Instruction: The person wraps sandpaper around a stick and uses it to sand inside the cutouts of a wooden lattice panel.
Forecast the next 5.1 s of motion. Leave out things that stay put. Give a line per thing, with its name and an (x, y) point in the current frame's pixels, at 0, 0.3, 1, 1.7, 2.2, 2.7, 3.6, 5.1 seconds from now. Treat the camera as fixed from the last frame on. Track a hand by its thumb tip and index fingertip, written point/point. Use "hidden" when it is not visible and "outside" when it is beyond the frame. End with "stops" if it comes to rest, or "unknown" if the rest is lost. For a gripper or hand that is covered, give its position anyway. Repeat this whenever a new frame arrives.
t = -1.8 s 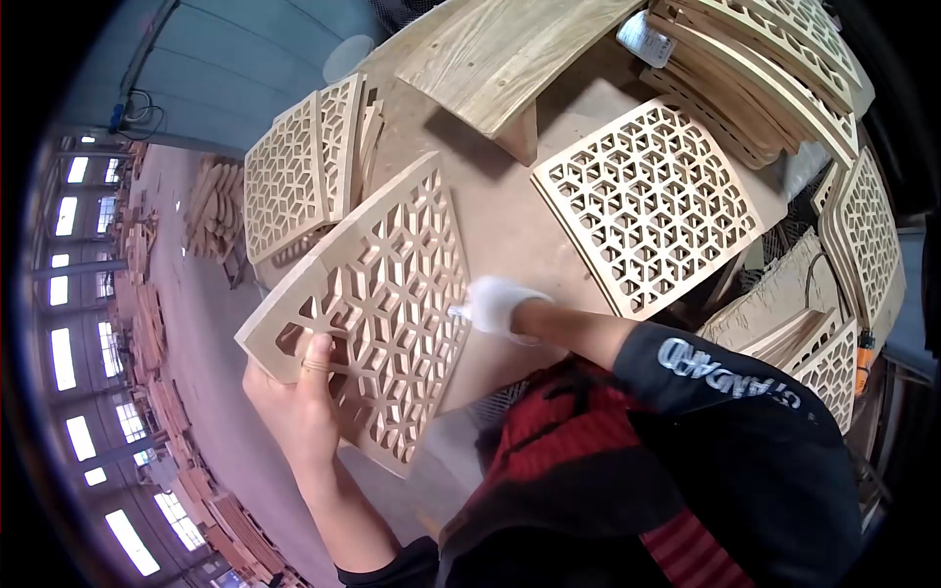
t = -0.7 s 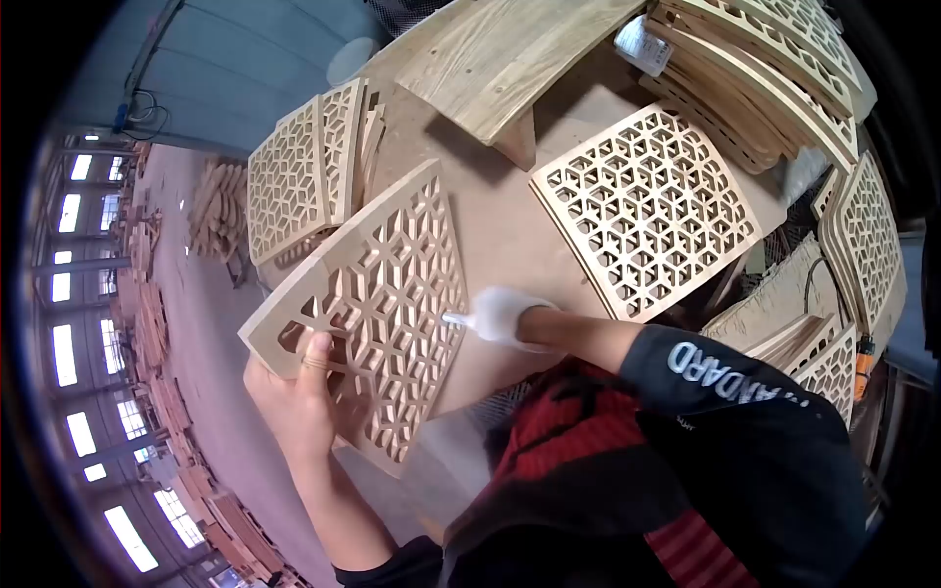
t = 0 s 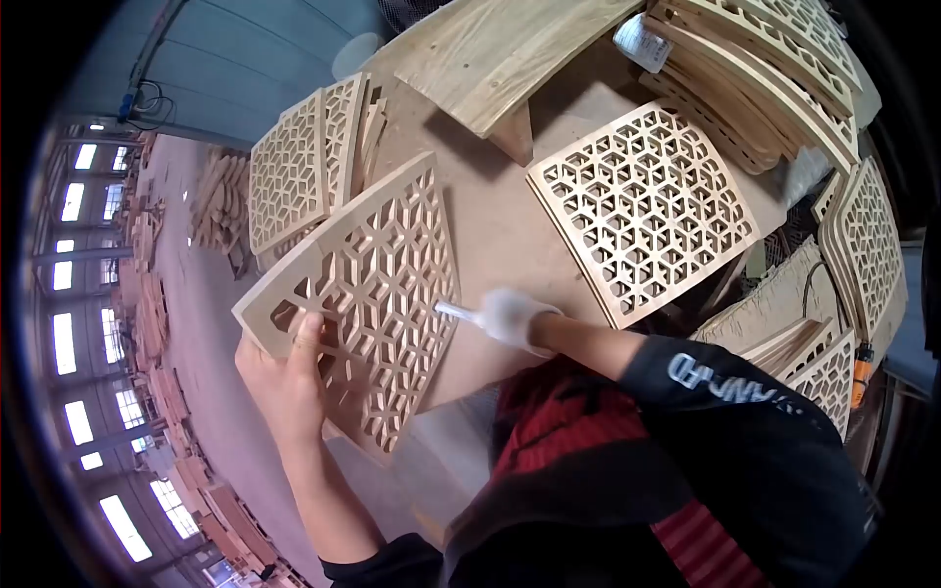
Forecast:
wooden lattice panel: (378, 301) (371, 319) (319, 376) (279, 345) (285, 334) (296, 351) (306, 355) (288, 341)
sandpaper-wrapped stick: (463, 313) (481, 327) (346, 392) (315, 367) (313, 370) (330, 386) (454, 372) (336, 362)
left hand: (309, 312)/(299, 301) (294, 317)/(292, 300) (272, 363)/(273, 344) (247, 329)/(242, 300) (272, 329)/(268, 306) (278, 354)/(270, 331) (299, 370)/(283, 340) (228, 332)/(261, 311)
right hand: (470, 326)/(483, 323) (496, 337)/(510, 342) (374, 409)/(375, 403) (340, 379)/(354, 370) (329, 379)/(341, 370) (355, 394)/(363, 387) (350, 400)/(367, 389) (369, 375)/(358, 354)

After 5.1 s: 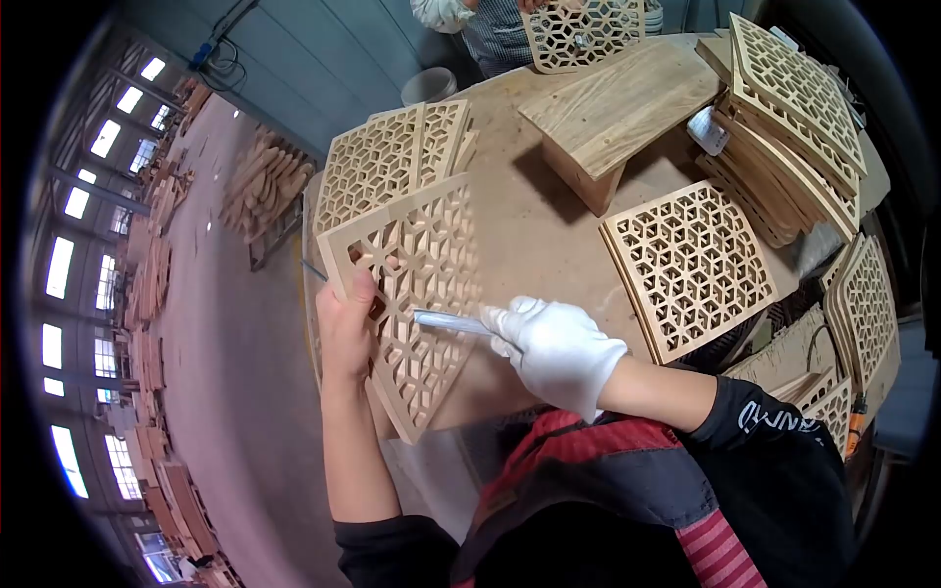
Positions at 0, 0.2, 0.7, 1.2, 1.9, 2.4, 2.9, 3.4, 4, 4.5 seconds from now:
wooden lattice panel: (419, 294) (418, 287) (413, 283) (435, 281) (429, 291) (437, 286) (434, 285) (423, 284) (432, 288) (442, 277)
sandpaper-wrapped stick: (463, 325) (433, 325) (412, 316) (421, 297) (414, 326) (425, 316) (437, 313) (430, 310) (478, 318) (454, 303)
left hand: (362, 264)/(388, 262) (348, 249)/(389, 252) (344, 235)/(383, 242) (399, 227)/(402, 243) (385, 242)/(397, 250) (394, 240)/(402, 257) (392, 242)/(403, 266) (362, 238)/(383, 247) (375, 242)/(396, 251) (393, 217)/(411, 226)
right hand: (499, 340)/(485, 322) (487, 342)/(452, 317) (476, 342)/(434, 305) (469, 354)/(448, 318) (452, 359)/(443, 333) (463, 358)/(443, 332) (500, 349)/(480, 319) (478, 326)/(464, 320) (517, 333)/(504, 322) (504, 334)/(477, 311)

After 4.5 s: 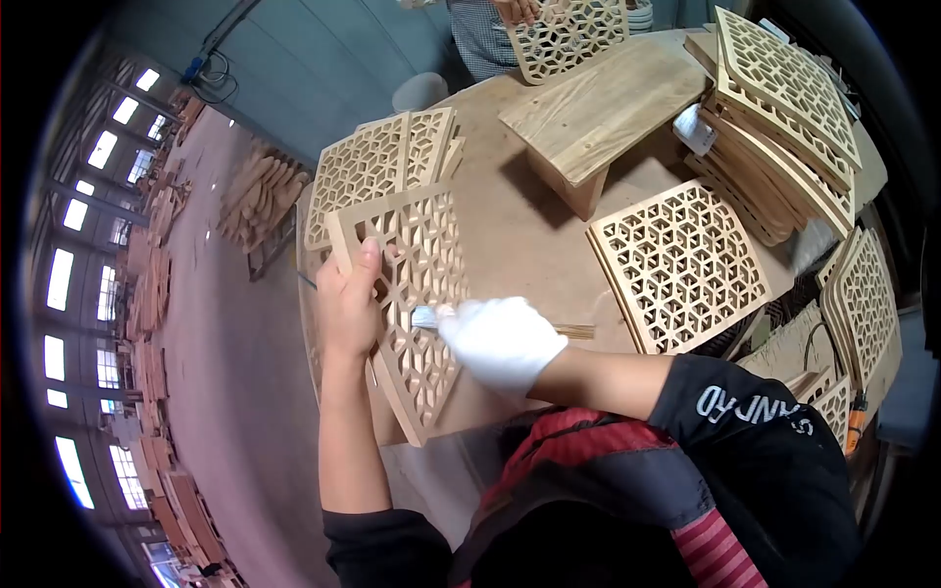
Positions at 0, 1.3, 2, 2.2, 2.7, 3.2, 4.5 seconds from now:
wooden lattice panel: (416, 294) (423, 291) (427, 290) (435, 286) (429, 283) (425, 280) (433, 272)
sandpaper-wrapped stick: (431, 318) (434, 315) (447, 315) (446, 309) (449, 307) (444, 306) (493, 251)
left hand: (366, 238)/(386, 244) (387, 232)/(395, 242) (389, 241)/(399, 242) (402, 236)/(412, 247) (386, 232)/(402, 240) (380, 233)/(392, 243) (379, 258)/(381, 239)
right hand: (481, 346)/(454, 325) (470, 341)/(460, 329) (481, 322)/(471, 318) (496, 337)/(468, 313) (507, 344)/(471, 308) (509, 337)/(461, 306) (521, 261)/(510, 244)

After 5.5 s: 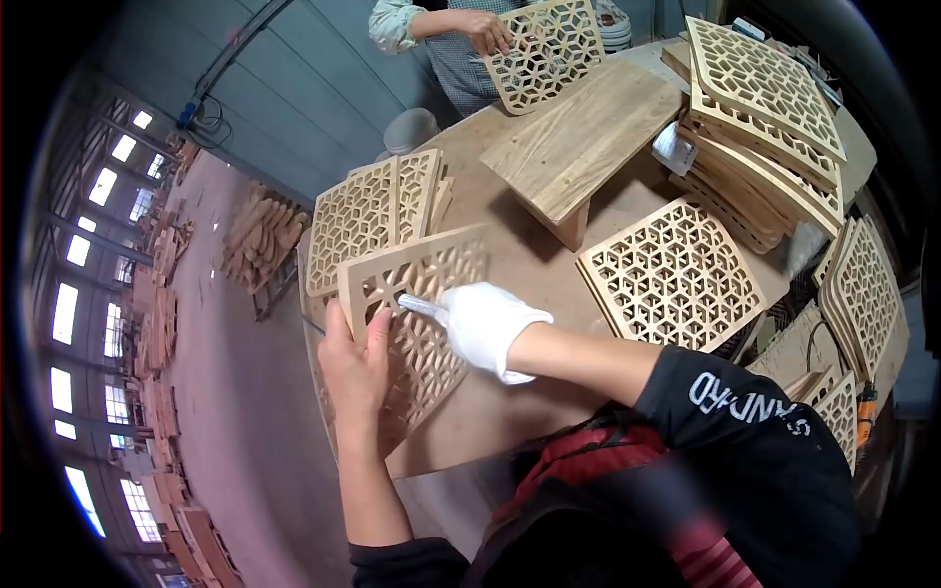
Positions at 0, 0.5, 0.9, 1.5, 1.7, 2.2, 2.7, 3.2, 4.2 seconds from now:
sandpaper-wrapped stick: (431, 309) (430, 296) (425, 294) (414, 299) (416, 298) (416, 305) (491, 328) (423, 330) (397, 290)
left hand: (386, 310)/(367, 304) (395, 298)/(372, 297) (385, 290)/(362, 290) (378, 301)/(358, 301) (390, 305)/(370, 303) (371, 309)/(356, 306) (355, 313)/(342, 311) (378, 335)/(342, 316) (397, 318)/(362, 278)
right hand: (451, 321)/(419, 307) (458, 316)/(459, 309) (449, 312)/(456, 305) (433, 316)/(444, 309) (436, 313)/(442, 307) (447, 327)/(453, 321) (513, 344)/(523, 339) (454, 345)/(463, 332) (422, 311)/(432, 300)

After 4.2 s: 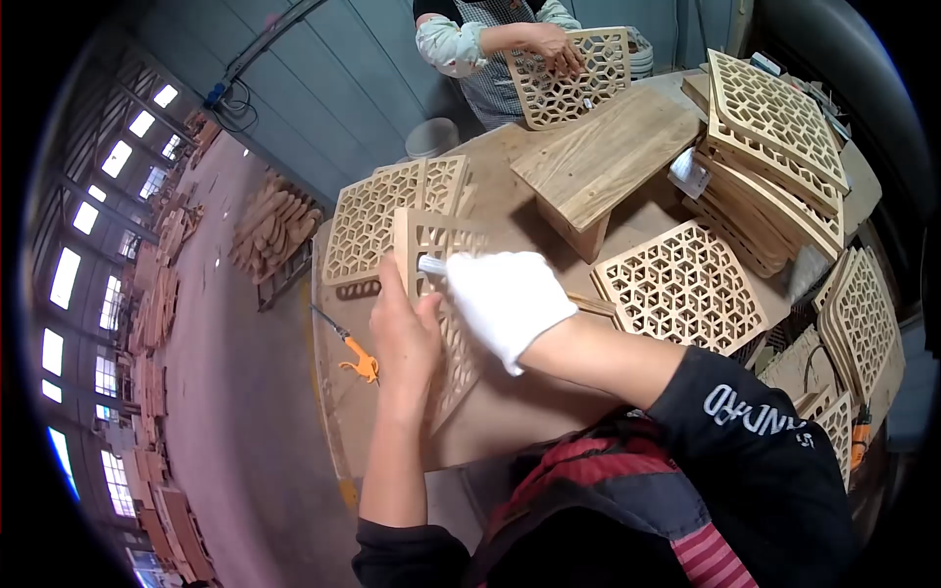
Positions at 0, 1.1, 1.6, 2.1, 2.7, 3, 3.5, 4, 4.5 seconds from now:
wooden lattice panel: (447, 312) (436, 320) (436, 322) (435, 323) (440, 337) (429, 336) (430, 338) (403, 343) (398, 373)
sandpaper-wrapped stick: (438, 268) (420, 281) (549, 303) (419, 284) (548, 295) (545, 301) (412, 295) (546, 344) (546, 357)
left hand: (432, 297)/(403, 254) (416, 313)/(385, 275) unknown
right hand: (460, 290)/(470, 280) (444, 306)/(454, 294) (427, 303)/(432, 292) (445, 307)/(448, 294) (436, 302)/(441, 287) (432, 312)/(434, 295) (443, 321)/(441, 304) (566, 347)/(578, 345) (565, 361)/(576, 358)

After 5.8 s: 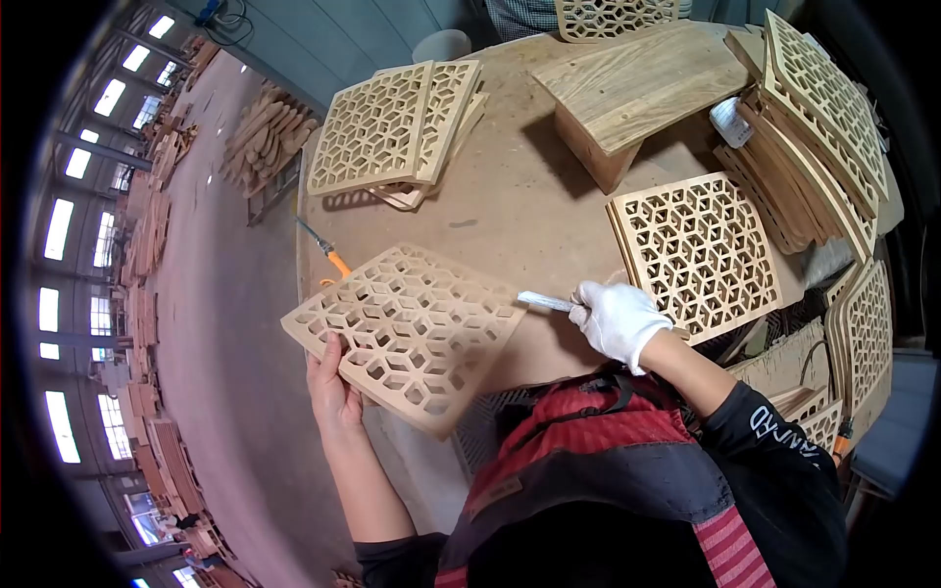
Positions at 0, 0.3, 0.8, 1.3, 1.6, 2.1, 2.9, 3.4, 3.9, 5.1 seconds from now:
wooden lattice panel: (412, 334) (406, 337) (417, 310) (434, 287) (443, 269) (457, 255) (500, 184) (509, 178) (487, 185) (516, 179)
sandpaper-wrapped stick: (557, 304) (548, 316) (515, 336) (532, 340) (515, 338) (527, 331) (521, 266) (489, 251) (493, 273) (497, 263)
left hand: (329, 334)/(330, 320) (318, 318)/(330, 306) (392, 326)/(361, 291) (405, 365)/(385, 285) (383, 329)/(379, 242) (419, 370)/(398, 326) (466, 181)/(457, 173) (486, 182)/(473, 167) (459, 200)/(455, 186) (489, 195)/(486, 184)
right hand: (579, 311)/(585, 307) (569, 322)/(579, 319) (536, 344)/(546, 344) (552, 342)/(557, 342) (538, 341)/(541, 336) (545, 340)/(549, 336) (565, 300)/(546, 276) (509, 273)/(502, 264) (539, 320)/(515, 283) (542, 325)/(515, 284)

